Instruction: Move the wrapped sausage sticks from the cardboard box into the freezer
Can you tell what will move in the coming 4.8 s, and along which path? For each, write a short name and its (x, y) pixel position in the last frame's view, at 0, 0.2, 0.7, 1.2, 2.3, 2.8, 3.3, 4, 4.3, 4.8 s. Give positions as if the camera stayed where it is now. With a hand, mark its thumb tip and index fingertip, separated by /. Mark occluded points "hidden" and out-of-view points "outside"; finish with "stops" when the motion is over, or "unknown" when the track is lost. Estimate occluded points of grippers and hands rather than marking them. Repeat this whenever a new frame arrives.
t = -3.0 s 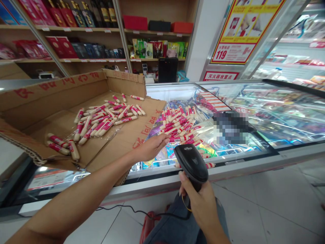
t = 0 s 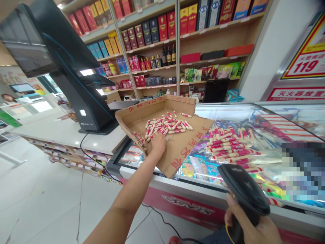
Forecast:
black handheld barcode scanner: (244, 191) (245, 192) (249, 187) (242, 188) (243, 186) (255, 188) (263, 188) (259, 190) (237, 182) (222, 174)
pink-labeled sausage stick: hidden hidden (216, 138) (221, 148) (219, 149) (218, 144) (230, 131) hidden hidden hidden
left hand: (161, 137)/(160, 136) (160, 134)/(160, 134) (213, 138)/(210, 146) (215, 150)/(212, 154) (214, 152)/(213, 154) (210, 145)/(210, 145) (228, 135)/(225, 138) (192, 130)/(191, 131) (170, 132)/(172, 131) (169, 133)/(170, 133)
right hand: (227, 197)/(229, 222) (227, 196)/(231, 224) (231, 191)/(232, 212) (227, 191)/(225, 203) (227, 188)/(228, 201) (237, 191)/(231, 197) (245, 190)/(237, 192) (238, 193)/(240, 222) (219, 185)/(224, 213) (207, 179)/(209, 200)

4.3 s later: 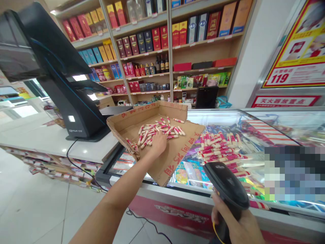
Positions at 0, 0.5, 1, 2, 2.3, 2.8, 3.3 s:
black handheld barcode scanner: (227, 188) (213, 180) (210, 175) (223, 180) stops
pink-labeled sausage stick: hidden hidden (173, 133) (204, 148) stops
left hand: (163, 138)/(165, 137) (162, 140)/(163, 139) (169, 136)/(169, 142) (199, 144)/(193, 153) (200, 145)/(195, 154) stops
right hand: (211, 192)/(216, 222) (199, 187)/(202, 208) (197, 180)/(200, 203) (209, 185)/(210, 198) stops

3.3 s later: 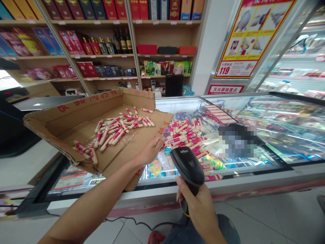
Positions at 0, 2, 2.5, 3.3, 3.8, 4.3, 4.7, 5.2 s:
black handheld barcode scanner: (188, 167) hidden hidden (175, 158) (180, 167) (181, 168) (178, 167) (177, 166)
bunch of pink-labeled sausage sticks: hidden (132, 120) (136, 126) (139, 151) hidden hidden hidden hidden
pink-labeled sausage stick: hidden hidden hidden hidden hidden (143, 145) (133, 152) (142, 126)
left hand: (168, 137)/(164, 147) (140, 114)/(137, 110) (141, 120)/(139, 118) (145, 141)/(141, 142) (150, 157)/(150, 155) (131, 152)/(135, 153) (129, 144)/(134, 147) (138, 131)/(135, 137)

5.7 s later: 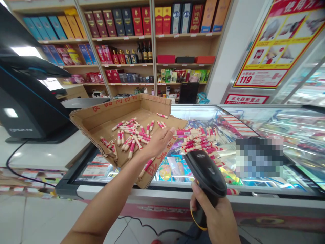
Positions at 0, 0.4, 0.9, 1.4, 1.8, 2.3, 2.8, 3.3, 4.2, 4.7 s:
black handheld barcode scanner: (206, 175) (214, 183) (208, 180) (209, 180) (217, 180) (234, 187) (235, 188) (221, 190) (210, 187) (213, 181)
pink-labeled sausage stick: (181, 132) (190, 143) (192, 150) (191, 150) (190, 141) (205, 138) hidden hidden hidden hidden
pink-labeled sausage stick: (147, 166) (147, 166) (147, 166) (147, 166) (147, 166) (147, 166) (147, 166) (147, 166) (177, 142) (192, 146)
left hand: (176, 129)/(170, 141) (183, 145)/(176, 153) (186, 148)/(178, 156) (185, 147)/(177, 155) (186, 141)/(186, 146) (207, 149)/(205, 152) (204, 150)/(204, 148) (148, 168)/(143, 167) (171, 145)/(173, 143) (186, 148)/(191, 146)
right hand: (192, 183)/(191, 195) (198, 188)/(195, 200) (195, 185)/(192, 199) (195, 185)/(192, 197) (205, 186)/(200, 190) (220, 193)/(213, 196) (219, 194)/(212, 196) (204, 198)/(200, 202) (195, 196)/(193, 201) (198, 187)/(198, 204)

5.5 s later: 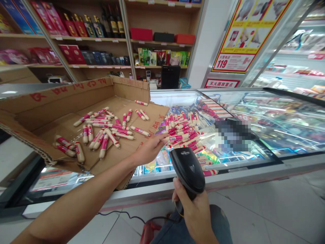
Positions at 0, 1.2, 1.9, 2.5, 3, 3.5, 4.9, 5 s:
black handheld barcode scanner: (188, 171) (196, 172) (218, 179) (210, 179) (181, 175) (170, 170) (198, 165) (196, 165)
pink-labeled sausage stick: (174, 138) (174, 136) (184, 121) hidden hidden hidden hidden hidden
pink-labeled sausage stick: (140, 131) (140, 131) (140, 131) (140, 131) (140, 131) (142, 133) (170, 128) (170, 129)
left hand: (169, 140)/(174, 139) (167, 140)/(173, 135) (183, 130)/(182, 130) (152, 125)/(155, 124) (132, 132)/(135, 132) (135, 132)/(137, 131) (165, 128)/(167, 130) (165, 130)/(167, 132)
right hand: (174, 180)/(175, 191) (184, 181)/(182, 186) (205, 190)/(197, 191) (195, 189)/(195, 209) (167, 189)/(168, 200) (157, 183)/(159, 191) (183, 176)/(182, 192) (182, 175)/(180, 189)

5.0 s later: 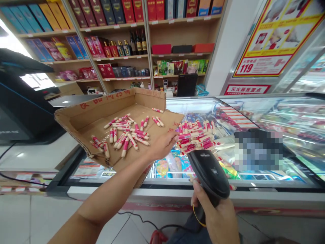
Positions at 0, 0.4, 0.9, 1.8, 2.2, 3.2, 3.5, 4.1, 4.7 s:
black handheld barcode scanner: (209, 175) (210, 178) (207, 177) (222, 181) (232, 183) (212, 178) (206, 177) (221, 174) (214, 174)
pink-labeled sausage stick: (183, 136) (192, 142) (192, 144) (191, 139) (202, 134) hidden hidden hidden hidden
pink-labeled sausage stick: hidden hidden hidden hidden hidden hidden hidden (183, 120) (194, 138)
left hand: (179, 137)/(181, 139) (183, 143)/(184, 147) (185, 145)/(183, 150) (180, 140)/(180, 139) (193, 134)/(188, 136) (135, 131)/(138, 132) (135, 131)/(138, 131) (174, 120)/(171, 130) (188, 138)/(186, 144)
right hand: (194, 183)/(191, 197) (195, 185)/(193, 185) (193, 183)/(192, 193) (207, 187)/(203, 193) (219, 191)/(211, 191) (196, 188)/(194, 189) (191, 186)/(191, 191) (204, 183)/(202, 186) (200, 181)/(198, 188)

